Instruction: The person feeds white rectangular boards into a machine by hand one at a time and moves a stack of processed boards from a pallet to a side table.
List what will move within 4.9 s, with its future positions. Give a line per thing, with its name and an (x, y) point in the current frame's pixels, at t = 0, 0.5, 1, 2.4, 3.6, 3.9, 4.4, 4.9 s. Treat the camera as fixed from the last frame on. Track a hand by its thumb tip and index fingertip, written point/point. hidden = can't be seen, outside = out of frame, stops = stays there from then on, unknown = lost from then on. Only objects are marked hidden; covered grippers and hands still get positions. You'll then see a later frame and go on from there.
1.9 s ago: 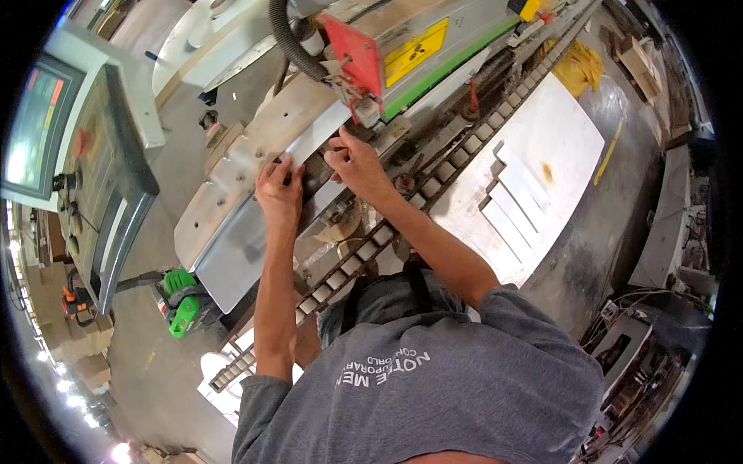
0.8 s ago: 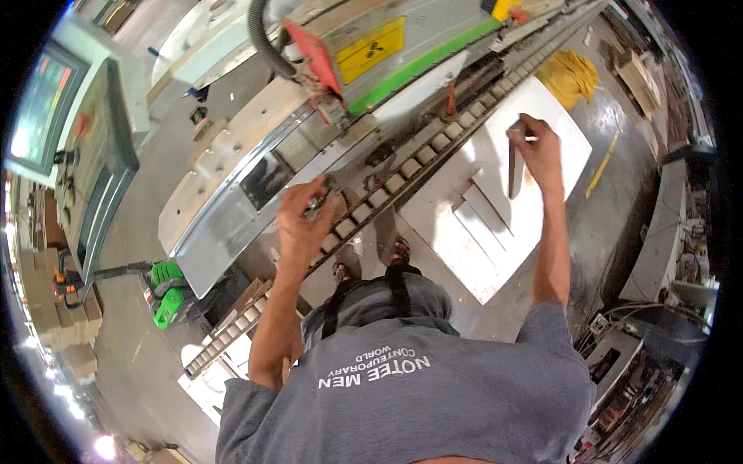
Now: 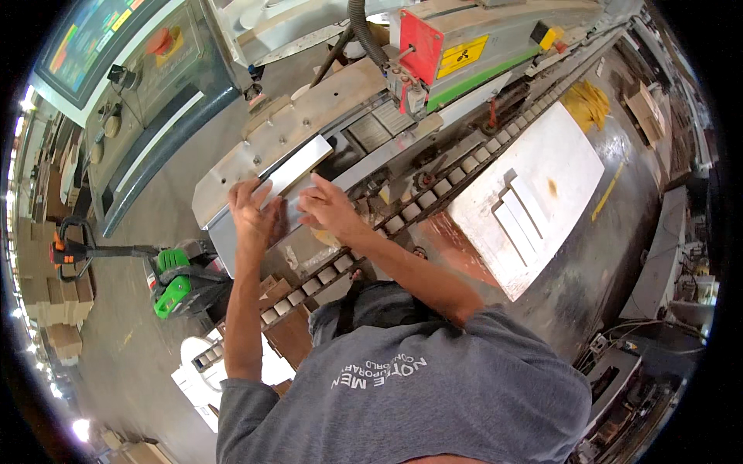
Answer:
white rectangular board: (528, 204) (528, 204) (528, 204) (528, 205) (288, 167) (288, 168) (287, 167) (314, 147)
left hand: (273, 202)/(265, 186) (265, 204)/(257, 190) (271, 199)/(263, 186) (368, 148)/(368, 136) (275, 197)/(263, 179) (270, 203)/(257, 188) (268, 203)/(256, 189) (291, 183)/(280, 170)
right hand: (299, 199)/(309, 177) (286, 190)/(297, 186) (292, 181)/(307, 184) (506, 189)/(520, 175) (290, 188)/(297, 184) (288, 190)/(295, 186) (284, 193)/(294, 182) (311, 169)/(323, 171)

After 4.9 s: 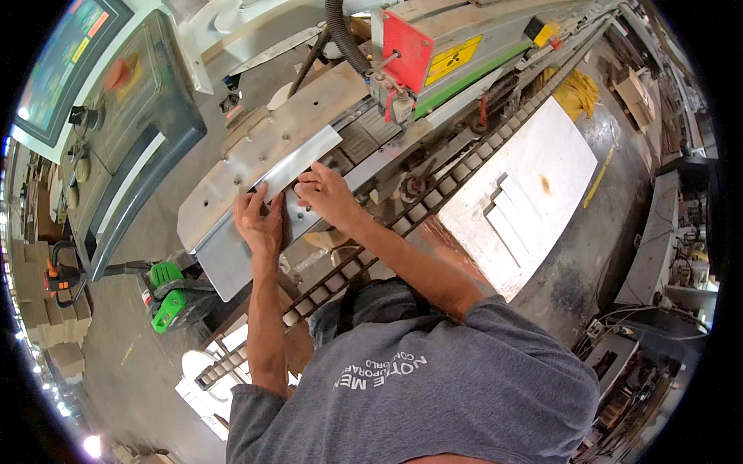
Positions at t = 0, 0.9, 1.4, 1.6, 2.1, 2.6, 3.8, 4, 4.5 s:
white rectangular board: (298, 162) (385, 112) hidden hidden hidden hidden hidden hidden hidden
white rectangular board: (503, 234) (503, 234) (496, 253) (490, 244) (297, 197) (266, 192) (292, 167) (317, 147) (355, 117)
left hand: (277, 199)/(265, 186) (356, 121)/(348, 110) (338, 167)/(332, 157) (379, 207)/(371, 184) (290, 233)/(276, 204) (251, 227)/(237, 212) (271, 204)/(259, 191) (293, 185)/(281, 170) (347, 134)/(336, 122)
right hand: (297, 185)/(310, 186) (466, 213)/(474, 187) (481, 247)/(487, 225) (484, 235)/(491, 216) (321, 206)/(315, 190) (267, 216)/(277, 197) (294, 189)/(308, 190) (319, 165)/(333, 169) (396, 178)/(395, 153)

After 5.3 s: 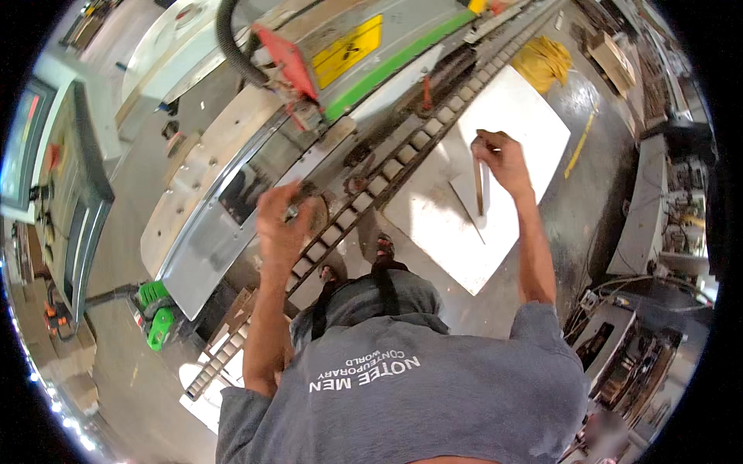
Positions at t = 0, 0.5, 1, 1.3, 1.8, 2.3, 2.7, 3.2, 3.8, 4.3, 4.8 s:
white rectangular board: (482, 180) (250, 211) (207, 211) (207, 211) (206, 211) (215, 199) (249, 156) (288, 117) hidden hidden hidden
white rectangular board: (469, 209) (469, 209) (469, 209) (469, 209) (469, 209) (469, 209) (469, 209) (469, 209) (422, 188) (225, 208) (222, 193)
left hand: (312, 203)/(298, 181) (246, 244)/(235, 222) (204, 243)/(190, 231) (205, 240)/(191, 229) (204, 241)/(191, 231) (210, 232)/(198, 221) (237, 194)/(226, 182) (291, 133)/(280, 121) (331, 232)/(317, 202) (230, 243)/(208, 216) (212, 234)/(195, 220)
right hand: (474, 151)/(475, 138) (299, 187)/(300, 164) (215, 227)/(223, 218) (213, 231)/(223, 223) (212, 233)/(223, 226) (223, 218)/(239, 215) (254, 174)/(270, 176) (416, 176)/(425, 150) (432, 195)/(426, 184) (244, 225)/(247, 206) (218, 225)/(228, 210)

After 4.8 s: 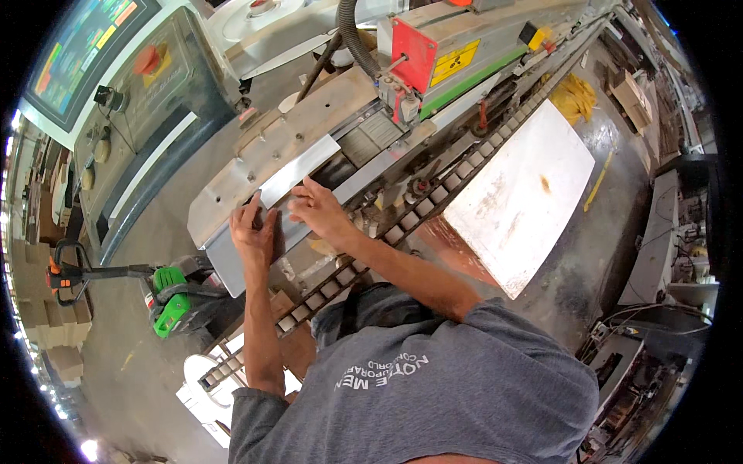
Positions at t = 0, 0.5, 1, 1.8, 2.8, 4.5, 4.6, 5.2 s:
white rectangular board: (297, 172) (297, 170) (297, 171) (333, 138) hidden hidden hidden hidden
left hand: (274, 214)/(260, 196) (275, 207)/(265, 191) (275, 208)/(265, 192) (308, 178)/(299, 163) (370, 288)/(360, 275) (396, 407)/(396, 406) (398, 407)/(397, 406) (414, 420)/(414, 419)
right hand: (289, 202)/(296, 191) (289, 202)/(295, 193) (287, 207)/(298, 186) (324, 170)/(334, 170) (598, 233)/(531, 2) (366, 382)/(364, 369) (366, 382)/(365, 370) (378, 377)/(381, 363)

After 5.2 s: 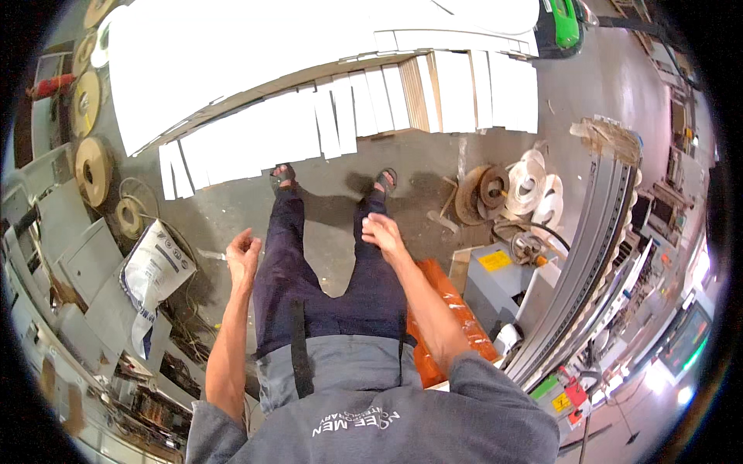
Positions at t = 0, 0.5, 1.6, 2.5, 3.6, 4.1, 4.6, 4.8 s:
stack of white boards: (381, 100) (381, 100) (424, 93) (413, 98) (362, 122) (336, 132) (317, 195) (322, 226)
left hand: (259, 241)/(252, 231) (363, 144)/(345, 137) (409, 84)/(399, 94) (402, 85)/(401, 93) (349, 120)/(352, 114) (323, 133)/(327, 125) (291, 186)/(303, 179) (298, 206)/(310, 210)
right hand: (366, 220)/(369, 217) (448, 164)/(435, 164) (458, 134)/(444, 125) (446, 127)/(440, 129) (401, 128)/(403, 127) (375, 133)/(378, 133) (354, 216)/(359, 199) (354, 265)/(348, 243)

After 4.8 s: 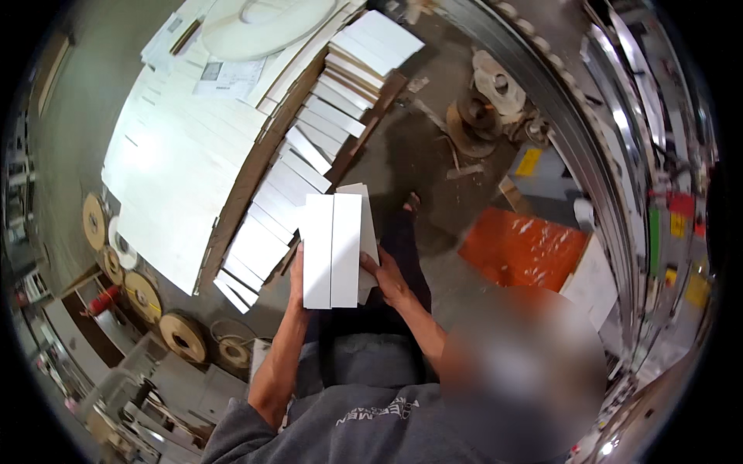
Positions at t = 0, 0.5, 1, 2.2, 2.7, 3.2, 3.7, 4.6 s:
stack of white boards: (336, 248) (446, 288) (553, 297) (574, 279) (572, 286) (588, 296) (569, 282) (600, 301)
white rectangular board: hidden hidden hidden hidden (600, 316) (605, 324) (599, 323) (629, 291)
left hand: (301, 246)/(319, 244) (433, 287)/(437, 282) (575, 302)/(565, 298) (599, 280)/(576, 279) (598, 304)/(598, 275) (594, 295)/(592, 282) (561, 279)/(565, 255) (600, 313)/(599, 295)
right hand: (358, 254)/(361, 245) (474, 332)/(470, 309) (575, 334)/(560, 320) (589, 308)/(583, 302) (587, 316)/(583, 314) (594, 304)/(595, 311) (592, 314)/(591, 318) (604, 311)/(616, 302)

